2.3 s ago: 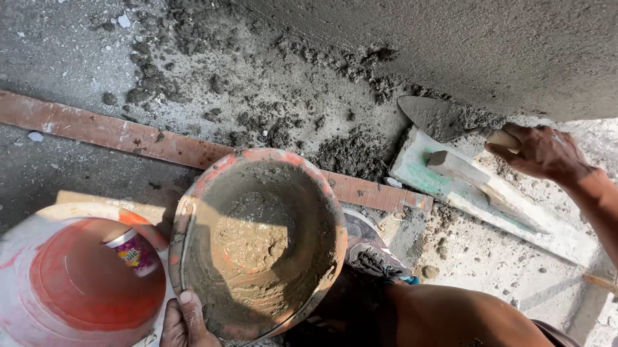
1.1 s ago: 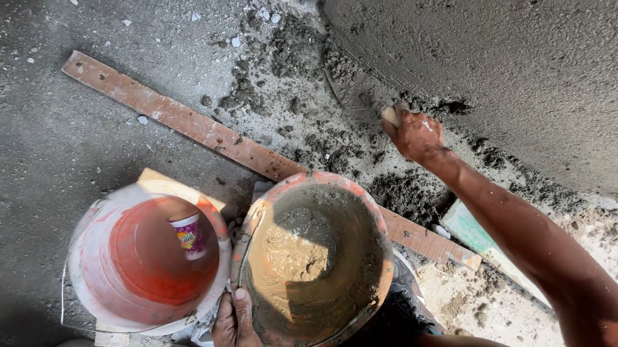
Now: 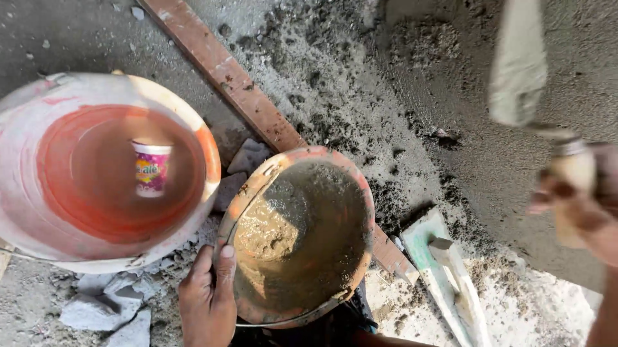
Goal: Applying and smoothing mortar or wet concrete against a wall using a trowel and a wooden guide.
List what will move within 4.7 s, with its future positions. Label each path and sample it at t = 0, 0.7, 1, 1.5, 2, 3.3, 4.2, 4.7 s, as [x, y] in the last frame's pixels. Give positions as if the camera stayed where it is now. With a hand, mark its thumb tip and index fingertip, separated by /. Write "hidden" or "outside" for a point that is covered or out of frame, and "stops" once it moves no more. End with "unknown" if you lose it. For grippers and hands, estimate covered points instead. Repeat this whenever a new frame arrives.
metal trowel with wooden handle: hidden [483, 72] [602, 45] [534, 100] [479, 99] [499, 70] [449, 113] [459, 61]
left hand: [229, 250]/[234, 256] [223, 251]/[230, 258] [223, 252]/[233, 259] [223, 248]/[231, 253] [221, 246]/[230, 251] [220, 246]/[229, 248] [221, 247]/[228, 251] [210, 251]/[217, 249]

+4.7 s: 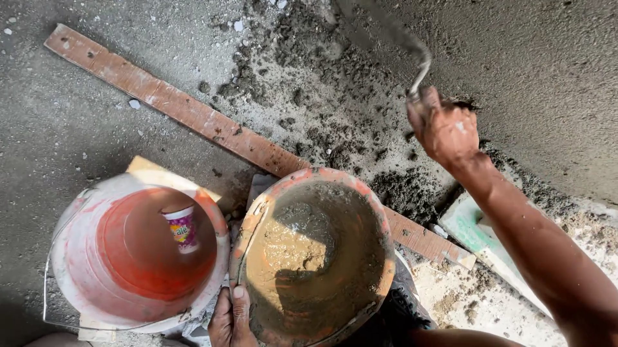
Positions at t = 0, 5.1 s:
metal trowel with wooden handle: [404, 46] [371, 136]
orange mortar bucket: [312, 257] [319, 233]
long white-green plastering float: [497, 253] [427, 81]
left hand: [238, 291]/[245, 287] [277, 301]/[276, 293]
right hand: [407, 103]/[421, 100] [409, 66]/[388, 54]

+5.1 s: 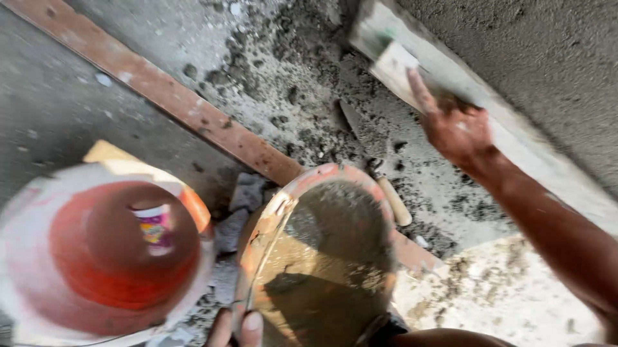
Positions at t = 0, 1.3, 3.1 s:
orange mortar bucket: [317, 260] [323, 252] [333, 246]
long white-green plastering float: [478, 116] [526, 125] [544, 312]
left hand: [259, 338]/[258, 326] [235, 283]/[245, 271] [251, 272]/[258, 259]
right hand: [455, 95]/[432, 77] [489, 75]/[454, 69] [533, 342]/[543, 299]

